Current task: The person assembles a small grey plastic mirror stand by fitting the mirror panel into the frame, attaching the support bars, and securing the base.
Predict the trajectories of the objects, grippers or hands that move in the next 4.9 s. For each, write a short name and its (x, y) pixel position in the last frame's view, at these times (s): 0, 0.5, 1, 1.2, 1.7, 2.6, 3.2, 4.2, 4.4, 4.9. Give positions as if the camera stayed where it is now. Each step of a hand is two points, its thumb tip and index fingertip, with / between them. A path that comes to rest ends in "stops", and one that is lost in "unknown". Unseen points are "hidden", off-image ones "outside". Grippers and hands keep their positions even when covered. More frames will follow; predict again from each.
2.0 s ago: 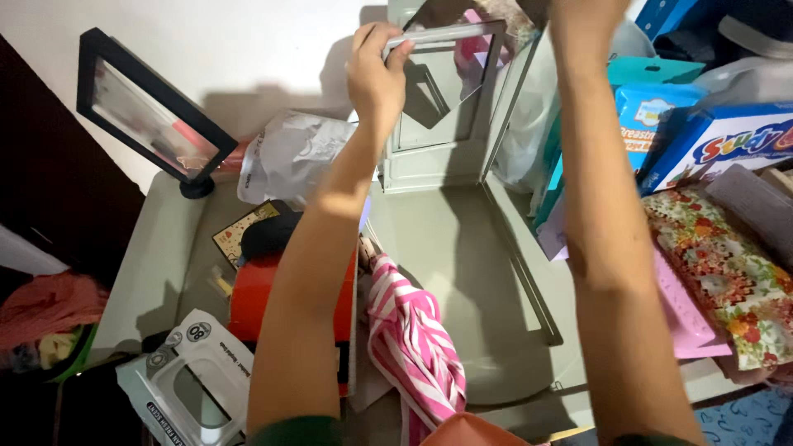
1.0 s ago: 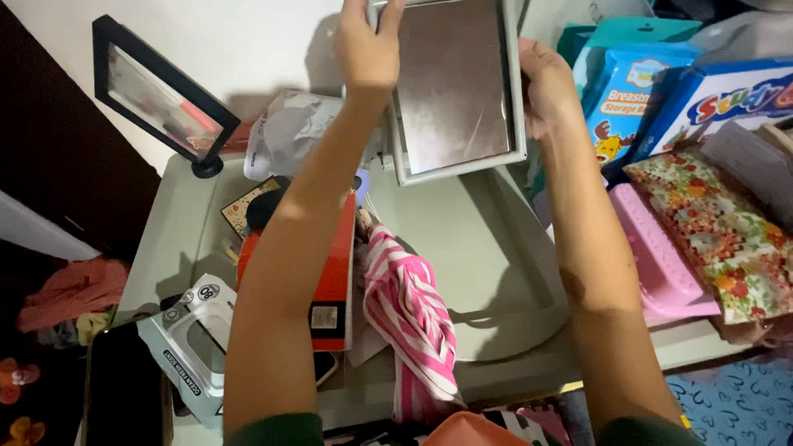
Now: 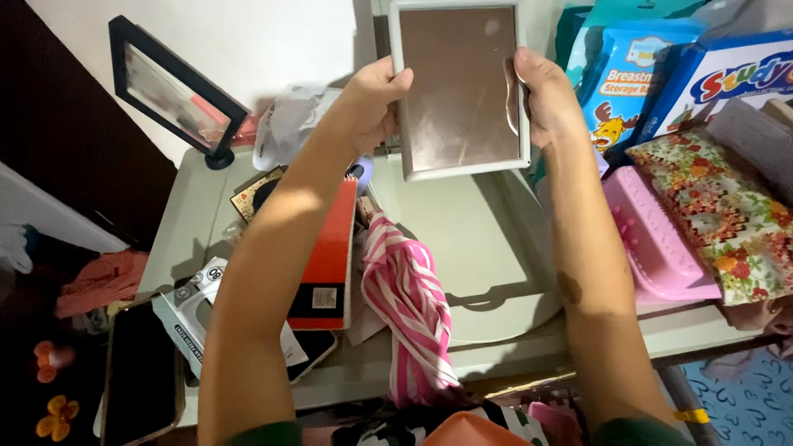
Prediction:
grey-framed mirror panel: (461, 87) (457, 77) (466, 34) (457, 34) (445, 51) (441, 52) (440, 46) (435, 37) stops
grey plastic hinged stand frame: (449, 77) (449, 77) (449, 77) (449, 77) (437, 71) (434, 72) (434, 69) stops
left hand: (410, 65)/(425, 73) (402, 55)/(414, 64) (423, 37)/(408, 13) (420, 64)/(376, 22) (403, 97)/(391, 84) (401, 95)/(387, 83) (399, 94)/(384, 80) (399, 85)/(385, 67) stops
right hand: (523, 53)/(511, 60) (527, 57)/(509, 64) (515, 33)/(507, 36) (500, 36)/(493, 37) (486, 55)/(482, 46) (484, 52)/(481, 44) (479, 72)/(491, 39) (474, 96)/(473, 94) stops

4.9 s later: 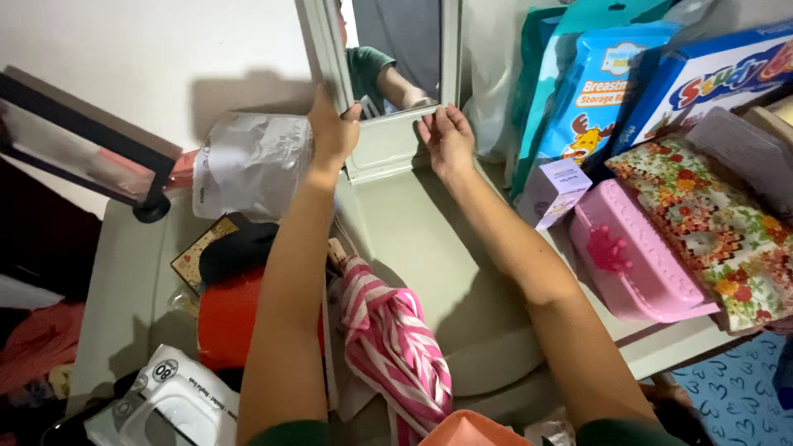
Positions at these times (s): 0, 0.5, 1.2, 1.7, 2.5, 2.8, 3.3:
left hand: (357, 105)/(337, 83) (360, 104)/(339, 84) (365, 107)/(350, 94) stops
right hand: (443, 110)/(445, 107) (442, 114)/(447, 108) (441, 106)/(432, 107) (448, 106)/(436, 107) (439, 104)/(438, 109) (439, 97)/(447, 100) (433, 58)/(444, 49)

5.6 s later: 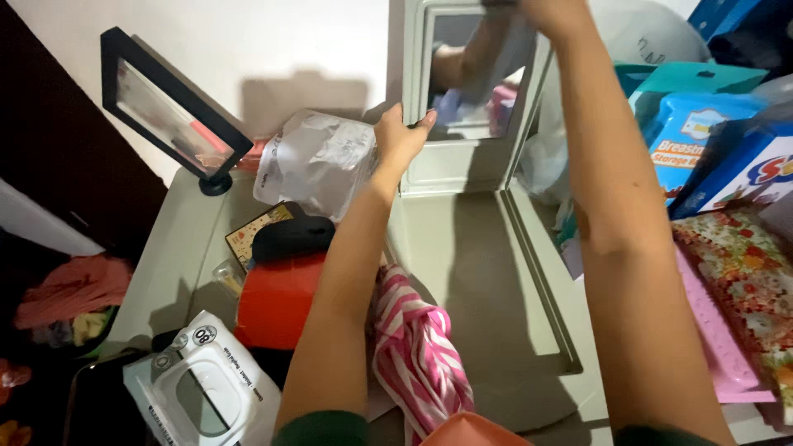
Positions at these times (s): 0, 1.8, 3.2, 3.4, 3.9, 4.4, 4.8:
grey-framed mirror panel: (478, 74) (460, 73) (467, 82) (467, 78) stops
left hand: (433, 115)/(419, 111) (473, 158)/(494, 138) (482, 152)/(499, 128) (477, 155)/(498, 130) (469, 154)/(485, 137) stops

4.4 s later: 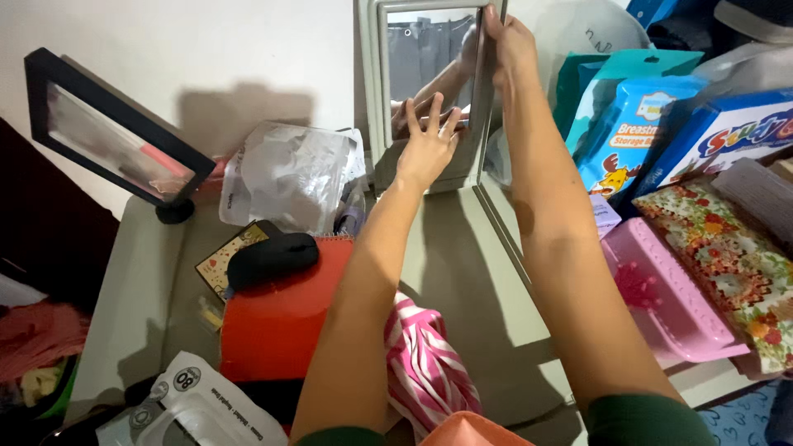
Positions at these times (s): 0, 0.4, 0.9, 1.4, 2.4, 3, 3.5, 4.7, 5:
grey-framed mirror panel: (430, 72) (435, 70) (436, 70) (436, 70) (443, 69) (444, 70) (446, 80) (434, 66) (437, 67)
grey plastic hinged stand frame: (429, 94) (432, 93) (432, 92) (434, 93) (436, 95) (432, 93) (444, 100) (433, 86) (436, 86)
left hand: (444, 148)/(452, 134) (443, 149)/(456, 132) (444, 150)/(449, 137) (438, 149)/(466, 123) (424, 146)/(437, 121) (418, 106)/(380, 72) (412, 116)/(403, 110) (396, 47)/(382, 44) outside/(382, 5)
right hand: (492, 8)/(485, 19) (494, 5)/(486, 15) outside/(492, 2) outside/(493, 12) (453, 57)/(473, 18) (481, 72)/(502, 45) (493, 63)/(544, 27) (444, 132)/(468, 93) (444, 134)/(469, 97)

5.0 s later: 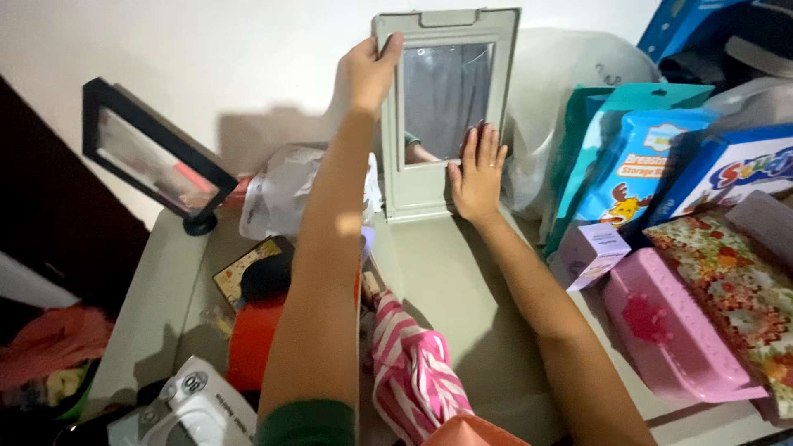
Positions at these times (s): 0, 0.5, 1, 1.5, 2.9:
grey plastic hinged stand frame: (442, 120) (444, 124) (448, 155) stops
pink and white striped cloth: (414, 369) (414, 369) (414, 369) (414, 369) (495, 316)
left hand: (400, 37)/(394, 48) (402, 58)/(386, 70) (380, 130)/(367, 110) (376, 135)/(381, 130) (356, 337)/(378, 317)
right hand: (452, 165)/(475, 130) (457, 173)/(478, 139) (454, 209)/(486, 172) (436, 238)/(458, 199) (507, 231)/(494, 192)

